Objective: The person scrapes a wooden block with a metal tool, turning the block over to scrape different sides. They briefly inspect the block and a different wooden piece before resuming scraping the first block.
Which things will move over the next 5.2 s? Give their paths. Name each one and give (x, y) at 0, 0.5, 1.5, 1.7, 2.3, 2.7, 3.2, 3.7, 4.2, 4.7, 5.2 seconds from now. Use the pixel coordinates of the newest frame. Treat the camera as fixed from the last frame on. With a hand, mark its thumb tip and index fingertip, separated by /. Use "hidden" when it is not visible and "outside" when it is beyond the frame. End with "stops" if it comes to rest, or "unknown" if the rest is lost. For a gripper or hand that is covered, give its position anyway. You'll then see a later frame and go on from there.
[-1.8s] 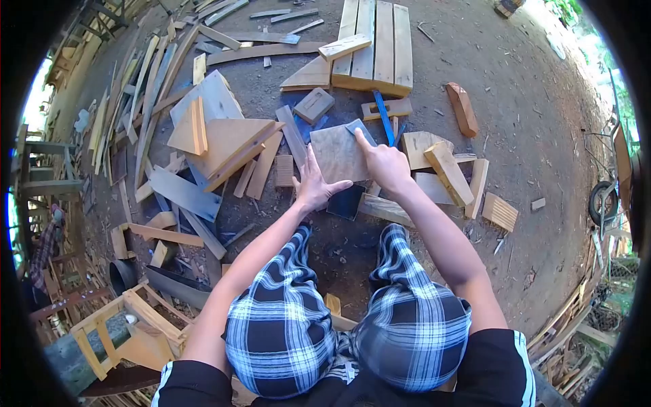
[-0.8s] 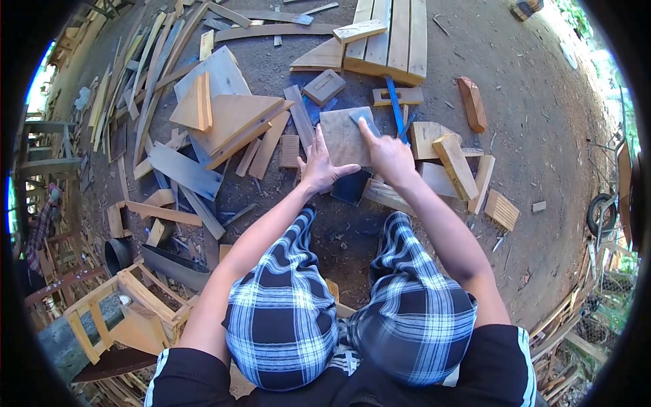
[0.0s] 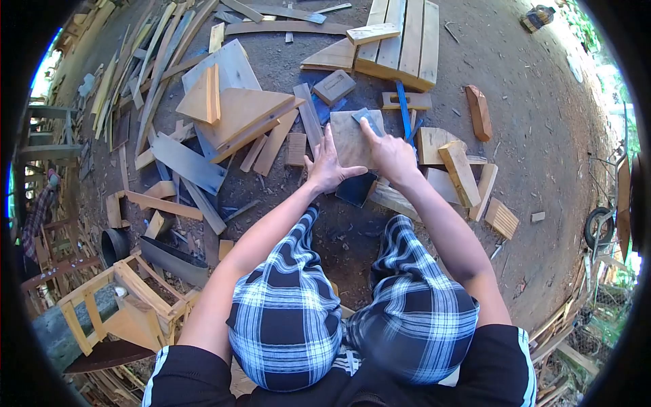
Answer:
flat blue-gray metal scraper: (366, 121) (367, 137) (354, 144) (351, 123) (349, 141) (351, 144) (357, 142) (354, 126) (345, 119) (352, 124) (363, 124)
right hand: (380, 149)/(366, 122) (383, 162)/(367, 131) (371, 170)/(353, 141) (365, 151)/(349, 119) (362, 166)/(346, 135) (365, 170)/(350, 142) (374, 169)/(358, 140) (369, 153)/(352, 122) (360, 147)/(342, 114) (360, 154)/(349, 120) (374, 152)/(359, 119)

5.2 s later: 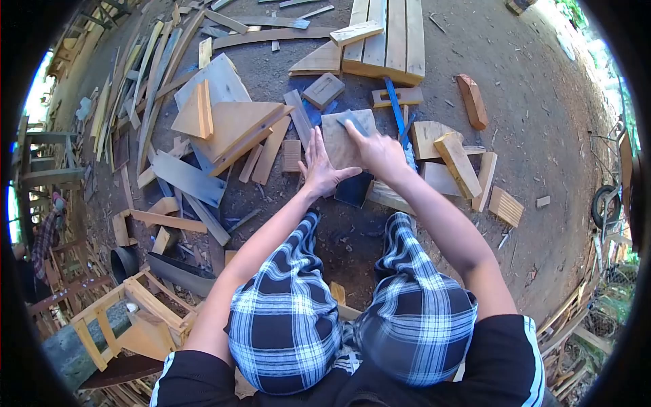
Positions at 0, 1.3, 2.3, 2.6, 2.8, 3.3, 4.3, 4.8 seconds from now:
flat blue-gray metal scraper: (353, 125) (376, 118) (378, 122) (380, 152) (378, 127) (385, 135) (379, 142) (378, 159)
right hand: (367, 151)/(349, 121) (390, 147)/(372, 116) (392, 149)/(377, 118) (398, 179)/(380, 148) (392, 154)/(376, 122) (398, 165)/(385, 135) (395, 168)/(376, 136) (395, 186)/(376, 155)

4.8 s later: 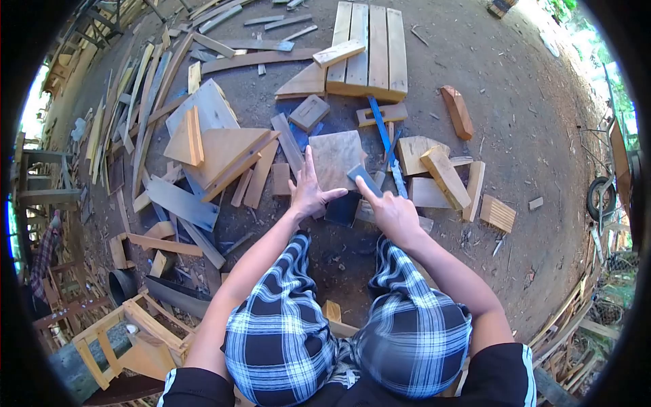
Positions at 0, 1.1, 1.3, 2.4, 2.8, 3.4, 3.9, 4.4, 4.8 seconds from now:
flat blue-gray metal scraper: (363, 179) (363, 144) (360, 176) (364, 142) (366, 143) (360, 172) (359, 164) (355, 143) (357, 163)
right hand: (382, 204)/(361, 175) (379, 172)/(361, 144) (378, 201)/(359, 174) (378, 168)/(360, 140) (377, 171)/(362, 143) (376, 194)/(359, 165) (377, 189)/(357, 164) (371, 166)/(352, 140) (375, 187)/(354, 159)

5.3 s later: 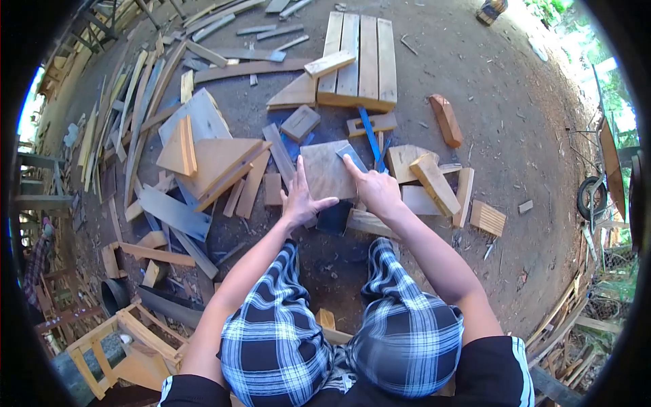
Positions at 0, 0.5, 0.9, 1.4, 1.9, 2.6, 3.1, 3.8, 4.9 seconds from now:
flat blue-gray metal scraper: (351, 159) (352, 150) (355, 158) (354, 150) (349, 151) (351, 176) (353, 163) (351, 182) (348, 153)
right hand: (367, 183)/(349, 155) (364, 174)/(349, 146) (368, 183)/(351, 153) (365, 173)/(351, 146) (361, 178)/(345, 152) (369, 198)/(350, 173) (371, 186)/(350, 160) (370, 206)/(349, 179) (360, 179)/(343, 150)

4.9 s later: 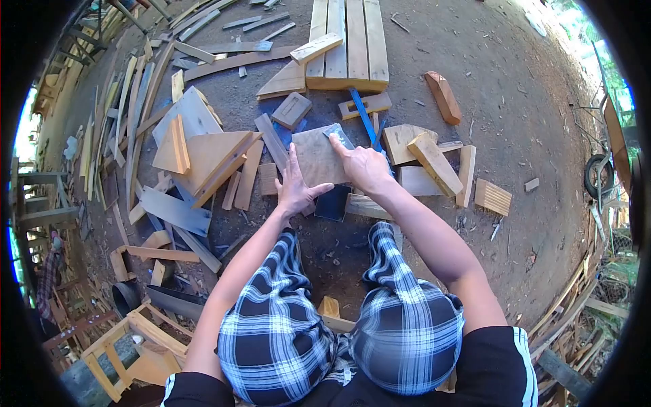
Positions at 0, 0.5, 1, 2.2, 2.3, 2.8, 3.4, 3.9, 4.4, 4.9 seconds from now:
flat blue-gray metal scraper: (339, 136) (337, 137) (340, 143) (334, 139) (333, 140) (329, 157) (328, 162) (317, 152) (308, 144) (312, 148)
right hand: (353, 162)/(334, 134) (351, 159)/(332, 131) (356, 166)/(337, 139) (350, 161)/(330, 134) (347, 160)/(327, 135) (348, 181)/(324, 154) (345, 186)/(322, 157) unknown

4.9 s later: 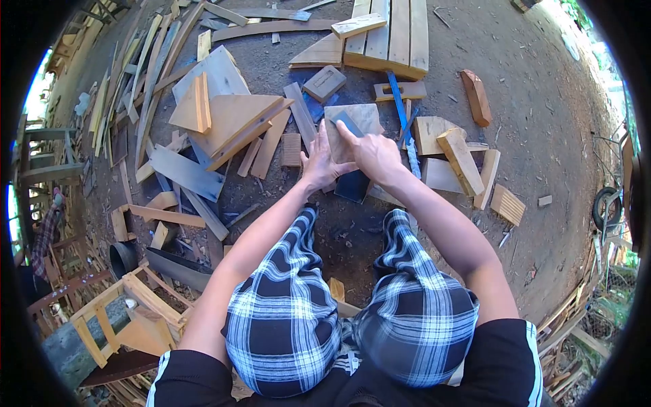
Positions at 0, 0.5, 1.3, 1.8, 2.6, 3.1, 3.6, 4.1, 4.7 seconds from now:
flat blue-gray metal scraper: (346, 124) (350, 130) (348, 126) (352, 134) (352, 119) (366, 128) (367, 125) (358, 115) (355, 119)
right hand: (360, 152)/(342, 121) (366, 157)/(345, 126) (365, 153)/(343, 122) (369, 163)/(350, 130) (366, 147)/(348, 115) (382, 156)/(363, 124) (382, 153)/(362, 121) (375, 140)/(354, 112) (370, 142)/(350, 112)

